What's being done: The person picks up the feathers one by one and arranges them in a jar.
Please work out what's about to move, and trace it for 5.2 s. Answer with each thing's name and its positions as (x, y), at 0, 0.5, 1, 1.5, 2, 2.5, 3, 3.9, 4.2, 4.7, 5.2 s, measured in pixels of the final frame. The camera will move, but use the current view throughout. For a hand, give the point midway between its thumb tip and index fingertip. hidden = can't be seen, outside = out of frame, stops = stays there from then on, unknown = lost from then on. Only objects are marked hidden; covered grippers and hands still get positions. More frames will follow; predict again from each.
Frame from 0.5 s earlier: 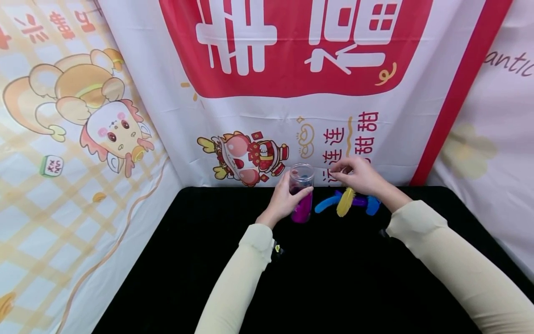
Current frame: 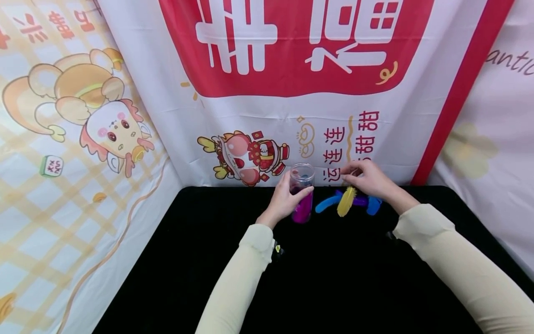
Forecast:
right hand: (337, 176) (348, 178) (358, 183) (367, 187) (375, 193) (375, 192) (371, 191) (372, 193) (373, 193) (375, 192) (377, 189)

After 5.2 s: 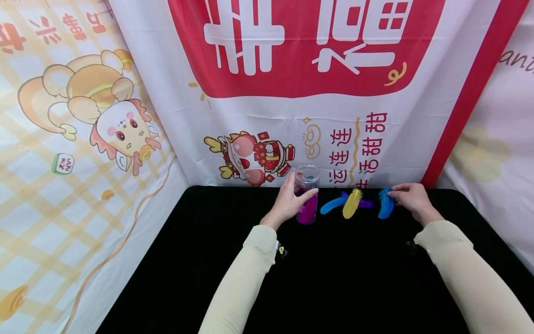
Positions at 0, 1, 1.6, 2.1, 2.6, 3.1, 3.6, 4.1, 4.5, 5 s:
blue feather: (386, 204) (379, 201) (376, 200) (373, 196) (370, 192) (366, 190) (365, 189) (364, 187) (362, 187) (356, 185)
right hand: (384, 191) (380, 188) (379, 186) (376, 184) (375, 179) (372, 177) (370, 175) (369, 173) (366, 172) (363, 170)

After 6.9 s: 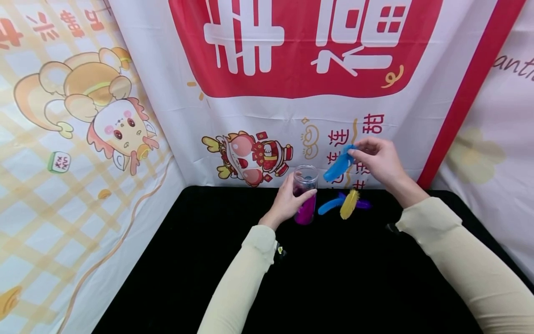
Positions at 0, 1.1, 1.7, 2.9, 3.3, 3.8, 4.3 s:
blue feather: (340, 165) (326, 156) (317, 161) (309, 181) (308, 182) (305, 206) (305, 206)
right hand: (346, 149) (331, 140) (319, 145) (306, 167) (306, 168) (309, 167) (317, 166)

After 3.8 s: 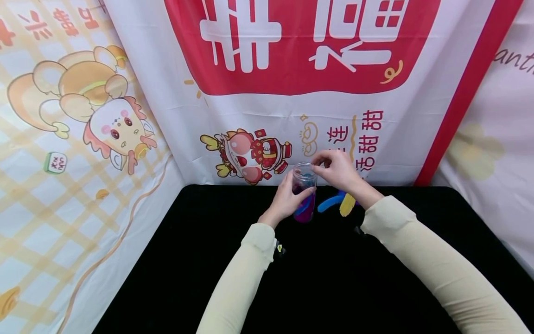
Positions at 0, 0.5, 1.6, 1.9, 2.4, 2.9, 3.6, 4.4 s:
right hand: (307, 165) (316, 164) (333, 176) (335, 180) (334, 188) (337, 193) (336, 198) (336, 209)

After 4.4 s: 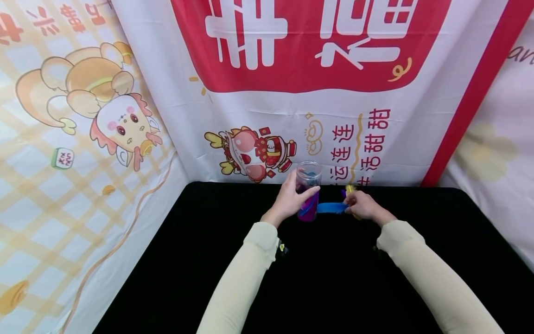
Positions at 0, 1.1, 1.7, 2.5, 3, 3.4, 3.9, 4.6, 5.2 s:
blue feather: (332, 208) (341, 218) (339, 219) (338, 218) (338, 215) (339, 214) (339, 212) (339, 207) (339, 203)
right hand: (341, 208) (350, 208) (343, 212) (342, 206) (342, 202) (343, 202) (343, 198) (343, 193) (343, 188)

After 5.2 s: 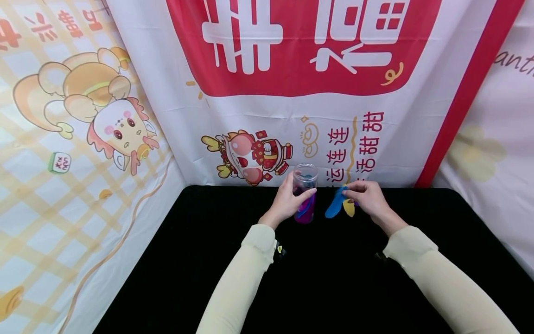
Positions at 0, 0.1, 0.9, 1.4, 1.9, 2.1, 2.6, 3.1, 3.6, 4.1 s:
blue feather: (335, 204) (335, 202) (336, 192) (338, 189) (338, 187) (338, 185) (338, 179) (333, 169) (330, 163) (325, 158)
right hand: (339, 189) (339, 188) (340, 178) (341, 176) (342, 174) (341, 172) (340, 164) (337, 154) (334, 147) (328, 142)

